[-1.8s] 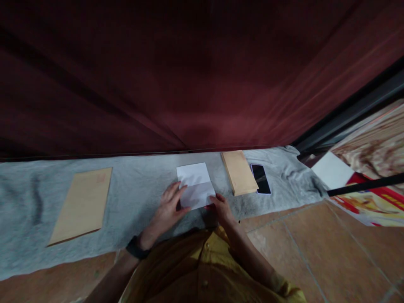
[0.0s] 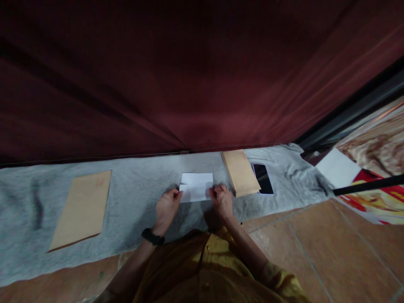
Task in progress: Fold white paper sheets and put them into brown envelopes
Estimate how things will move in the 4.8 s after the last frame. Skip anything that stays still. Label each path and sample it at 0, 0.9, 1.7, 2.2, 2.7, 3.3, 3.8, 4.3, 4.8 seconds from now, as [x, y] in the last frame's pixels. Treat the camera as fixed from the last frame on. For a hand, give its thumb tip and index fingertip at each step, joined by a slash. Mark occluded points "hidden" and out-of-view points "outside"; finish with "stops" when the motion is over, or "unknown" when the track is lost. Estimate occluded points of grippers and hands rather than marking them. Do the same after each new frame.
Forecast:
white paper sheet: [196, 187] [196, 186] [196, 185] [197, 185] [196, 186] [197, 201] [197, 192] stops
left hand: [180, 192]/[179, 196] [183, 191]/[180, 200] [183, 188]/[179, 200] [182, 193]/[181, 199] [185, 192]/[184, 197] [174, 227]/[188, 219] [180, 202]/[181, 205] [180, 197]/[178, 202] [198, 205]/[201, 195]
right hand: [212, 190]/[212, 193] [211, 186]/[213, 189] [212, 189]/[213, 191] [212, 189]/[213, 191] [213, 193]/[212, 194] [216, 219]/[207, 213] [213, 200]/[213, 201] [212, 194]/[214, 197] [211, 192]/[214, 195]

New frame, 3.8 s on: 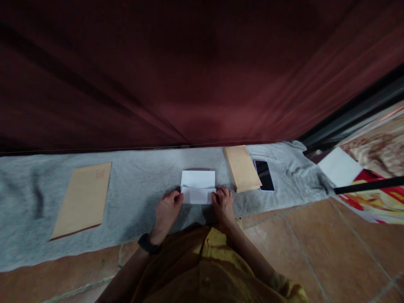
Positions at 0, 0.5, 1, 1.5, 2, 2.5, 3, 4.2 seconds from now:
left hand: [180, 196]/[181, 199] [181, 192]/[178, 195] [199, 199]/[202, 190] [199, 196]/[200, 186] [199, 191]/[199, 182] [199, 189]/[199, 178] [200, 188]/[199, 176] [192, 190]/[183, 175]
right hand: [213, 195]/[214, 196] [212, 189]/[214, 192] [211, 187]/[214, 190] [212, 185]/[214, 188] [211, 181]/[215, 183] [211, 177]/[215, 181] [212, 176]/[215, 180] [203, 189]/[209, 177]

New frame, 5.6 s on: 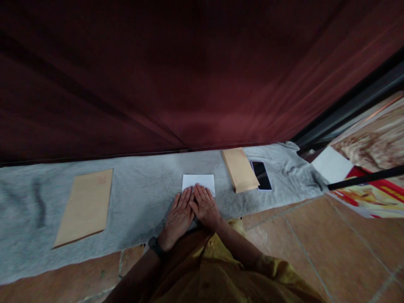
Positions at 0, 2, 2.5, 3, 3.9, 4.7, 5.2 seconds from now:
left hand: [192, 208]/[195, 193] [183, 184]/[179, 185] unknown

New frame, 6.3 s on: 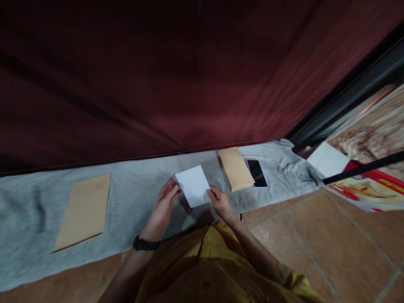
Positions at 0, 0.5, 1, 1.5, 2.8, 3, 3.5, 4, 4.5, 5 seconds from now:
left hand: [177, 186]/[176, 180] [184, 192]/[182, 194] [181, 195]/[180, 196] [190, 194]/[190, 183] [197, 201]/[195, 188] [192, 205]/[185, 190] [193, 201]/[188, 186] [197, 192]/[198, 180] [193, 194]/[190, 182] [181, 201]/[177, 188]
right hand: [208, 191]/[203, 192] [204, 189]/[200, 179] [197, 205]/[197, 191] [203, 196]/[199, 188] [200, 191]/[198, 180] [200, 191]/[199, 179] [200, 191]/[201, 179] [202, 197]/[199, 187] [207, 208]/[202, 197] [205, 190]/[204, 187]

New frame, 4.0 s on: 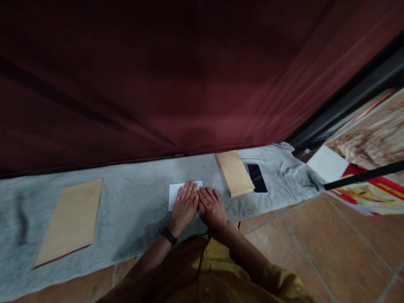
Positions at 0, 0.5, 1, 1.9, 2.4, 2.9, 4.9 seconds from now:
white paper sheet: [185, 194] [187, 193] [186, 193] [186, 202] [186, 199] [194, 210] [196, 191]
brown envelope with red stamp mark: [71, 220] [71, 220] [71, 220] [71, 220] [71, 220] [71, 220] [100, 208]
left hand: [196, 198]/[196, 185] [191, 200]/[188, 187] [178, 208]/[174, 194] [172, 203]/[173, 203] [176, 204]/[177, 201] unknown
right hand: [200, 204]/[198, 193] [205, 215]/[201, 204] [203, 195]/[202, 192] [200, 199]/[201, 198] [195, 205]/[197, 206] [198, 203]/[196, 198] [209, 194]/[208, 191]

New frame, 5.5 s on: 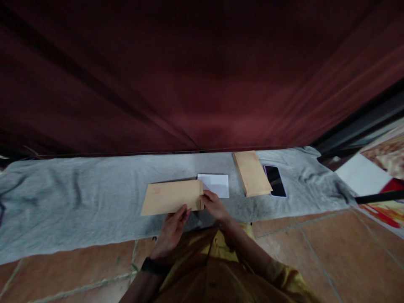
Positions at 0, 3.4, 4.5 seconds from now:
brown envelope with red stamp mark: [172, 197] [192, 206] [172, 201]
left hand: [186, 207]/[182, 206] [197, 215]/[205, 194] [182, 211]/[186, 185]

